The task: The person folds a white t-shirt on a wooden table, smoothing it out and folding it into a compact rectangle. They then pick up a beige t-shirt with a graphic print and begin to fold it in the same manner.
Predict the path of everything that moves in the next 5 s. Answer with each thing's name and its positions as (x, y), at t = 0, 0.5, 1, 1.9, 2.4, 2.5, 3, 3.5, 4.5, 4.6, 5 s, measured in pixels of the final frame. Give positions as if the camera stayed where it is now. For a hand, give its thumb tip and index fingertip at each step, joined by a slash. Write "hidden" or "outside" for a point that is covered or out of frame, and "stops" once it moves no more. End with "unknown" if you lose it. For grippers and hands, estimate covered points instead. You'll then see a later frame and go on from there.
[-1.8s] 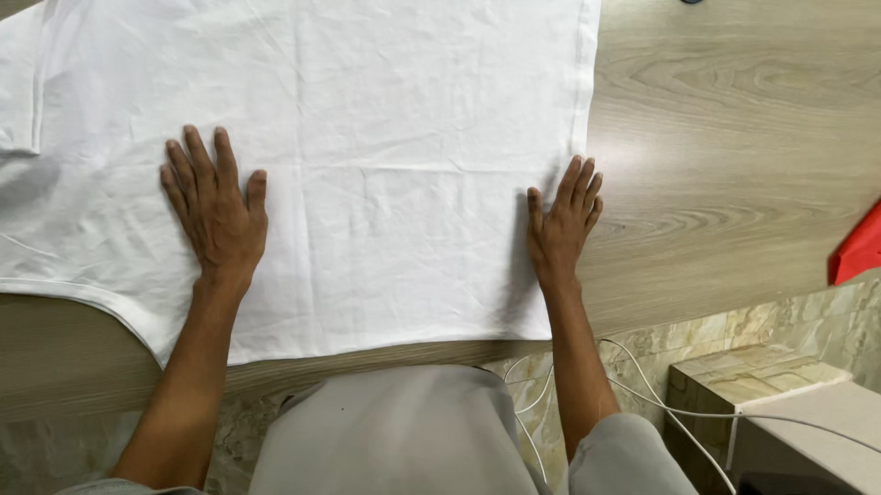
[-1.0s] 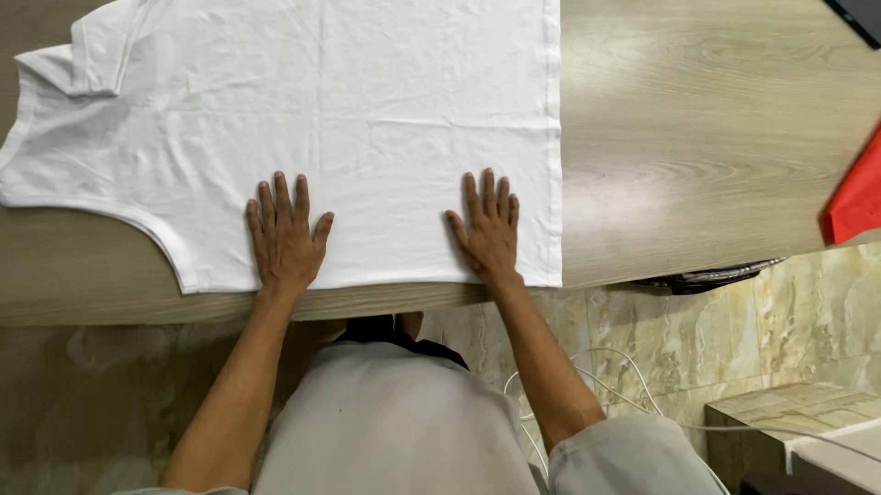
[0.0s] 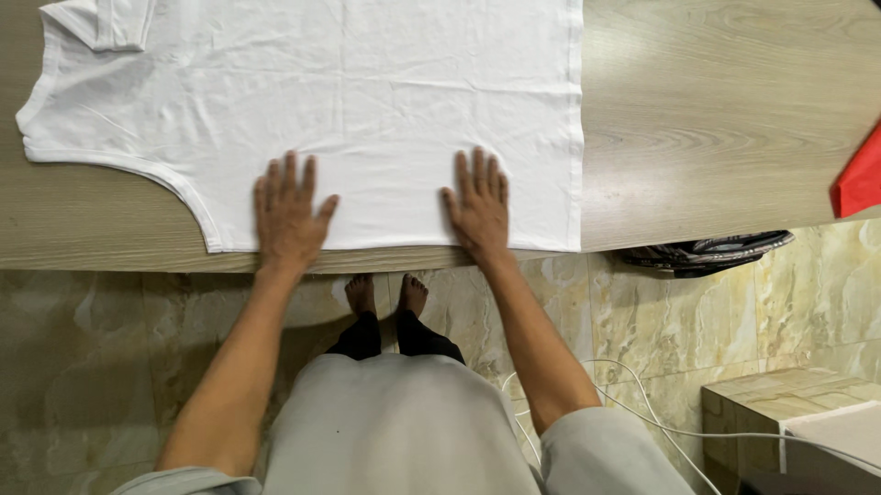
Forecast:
left hand: (337, 198)/(308, 157) (366, 194)/(351, 154) (266, 208)/(229, 170) (214, 144)/(163, 111) (344, 59)/(330, 17) (280, 32)/outside outside outside (395, 54)/(382, 14) (376, 70)/(363, 26) (212, 67)/(169, 30)
right hand: (443, 190)/(464, 151) (433, 187)/(463, 148) (548, 203)/(577, 177) (564, 124)/(600, 107) (469, 65)/(485, 28) (530, 67)/(556, 38) (419, 7)/outside outside (414, 61)/(426, 28) (441, 64)/(453, 27) (584, 64)/(610, 49)

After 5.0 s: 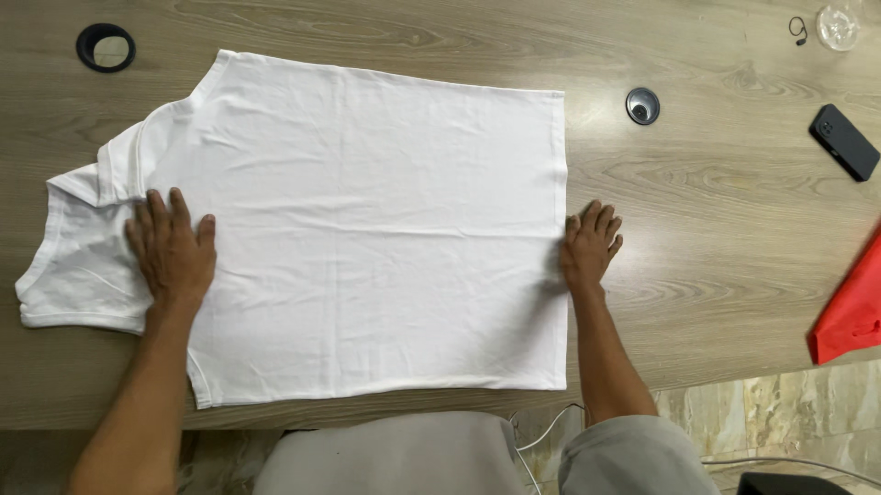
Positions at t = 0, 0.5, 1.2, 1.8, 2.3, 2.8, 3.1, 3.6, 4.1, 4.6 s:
left hand: (217, 219)/(180, 185) (256, 233)/(226, 194) (323, 279)/(306, 239) (365, 343)/(354, 304) (298, 344)/(273, 310) (213, 358)/(191, 322) (354, 313)/(348, 276) (175, 269)/(166, 252) (302, 212)/(276, 173) (356, 143)/(352, 109)
right hand: (574, 215)/(598, 199) (542, 247)/(567, 220) (490, 276)/(509, 243) (438, 337)/(442, 301) (501, 324)/(530, 297) (555, 331)/(583, 310) (401, 311)/(414, 276) (563, 272)/(595, 259) (502, 211)/(521, 178) (426, 143)/(439, 112)

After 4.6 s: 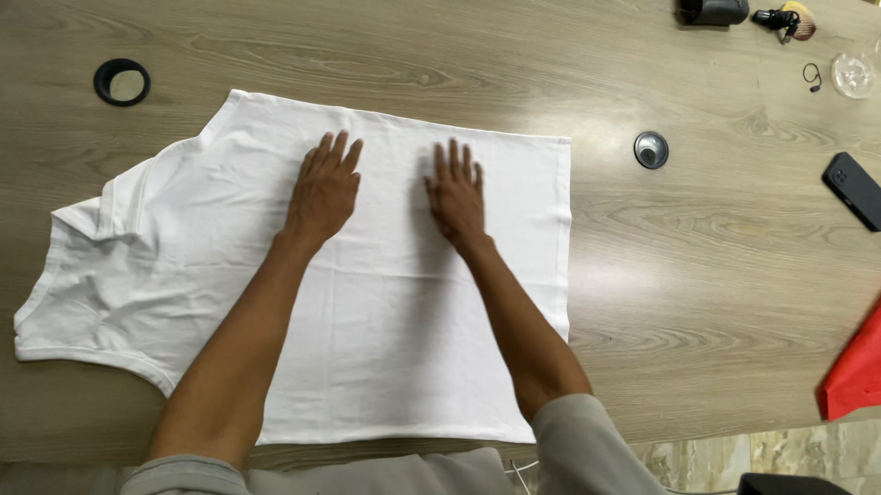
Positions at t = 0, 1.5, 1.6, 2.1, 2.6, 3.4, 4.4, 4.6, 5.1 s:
left hand: (357, 178)/(355, 144) (397, 228)/(392, 194) (364, 239)/(356, 201) (352, 259)/(341, 223) (239, 278)/(207, 246) (260, 353)/(231, 316) (172, 450)/(170, 432) (102, 431)/(104, 413) (11, 376)/(17, 360)
right hand: (428, 177)/(442, 146) (430, 224)/(444, 190) (464, 235)/(479, 201) (447, 252)/(469, 220) (549, 274)/(577, 254) (524, 348)/(556, 326) (300, 422)/(301, 411) (255, 418)/(255, 405) (130, 344)/(134, 331)

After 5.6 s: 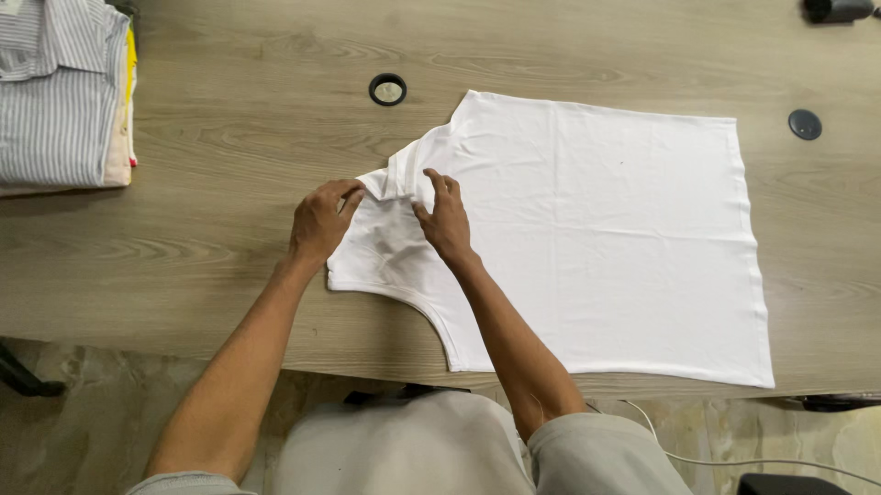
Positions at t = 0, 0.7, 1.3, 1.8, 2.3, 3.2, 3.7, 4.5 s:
white sleeveless t-shirt: (553, 228) (553, 228) (534, 204) (550, 220) stops
left hand: (361, 194)/(358, 189) (385, 180)/(391, 169) (329, 149)/(336, 135) (410, 203)/(411, 164) (400, 201)/(397, 159) (399, 254)/(403, 213) (358, 244)/(360, 209) (395, 286)/(400, 248)
right hand: (415, 204)/(428, 170) (405, 195)/(434, 180) (361, 138)/(363, 130) (427, 146)/(458, 127) (446, 133)/(485, 115) (423, 226)/(459, 204) (510, 338)/(552, 332) (451, 314)/(492, 299)

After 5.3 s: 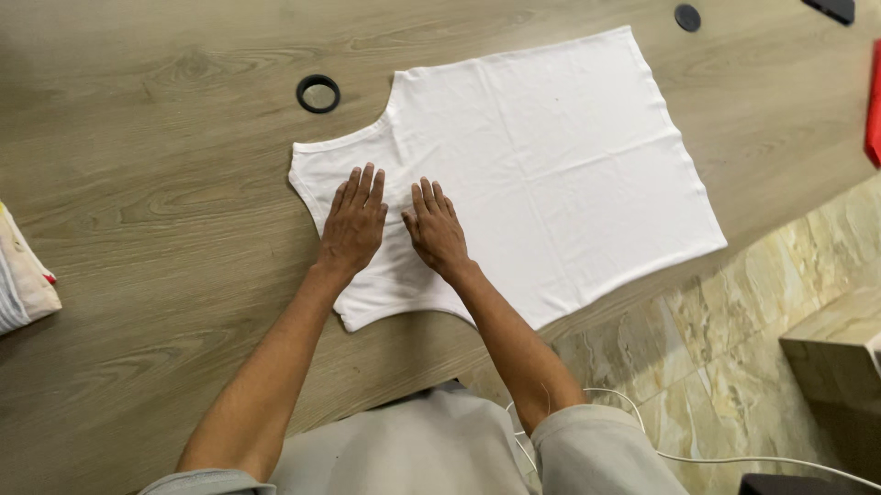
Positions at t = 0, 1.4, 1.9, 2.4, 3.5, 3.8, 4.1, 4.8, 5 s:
left hand: (385, 207)/(378, 171) (380, 218)/(362, 185) (348, 237)/(321, 203) (392, 273)/(380, 234) (543, 264)/(527, 262) (588, 223)/(581, 209) (595, 209)/(589, 180) (609, 253)/(591, 225) (605, 259)/(586, 232)
right hand: (405, 213)/(419, 184) (390, 174)/(405, 135) (563, 213)/(595, 203) (511, 283)/(537, 257) (580, 292)/(596, 261) (645, 258)/(664, 239) (589, 238)/(595, 208) (632, 217)/(642, 185) (619, 222)/(621, 189)

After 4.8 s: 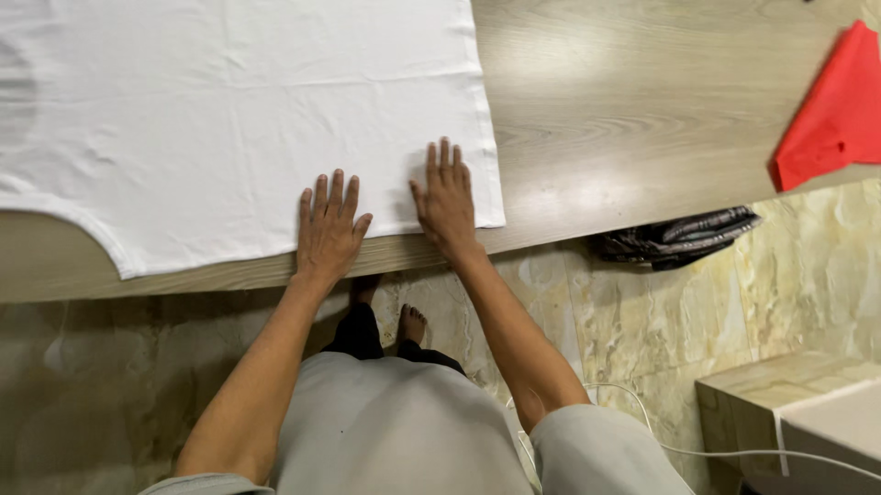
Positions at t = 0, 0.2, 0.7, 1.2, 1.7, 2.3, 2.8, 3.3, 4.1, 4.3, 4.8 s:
left hand: (369, 218)/(353, 178) (362, 224)/(346, 186) (354, 177)/(346, 147) (346, 124)/(339, 121) (353, 115)/(342, 87) (355, 74)/(336, 33) (361, 82)/(340, 44) (361, 78)/(340, 33) (355, 79)/(338, 38) (355, 76)/(337, 34) (429, 177)/(420, 138)
right hand: (413, 180)/(438, 144) (398, 184)/(415, 144) (370, 161)/(383, 122) (493, 123)/(521, 99) (470, 96)/(494, 72) (468, 37)/(493, 14) (324, 12)/outside (374, 8)/outside (428, 100)/(435, 66) (497, 93)/(512, 66) (455, 160)/(465, 123)

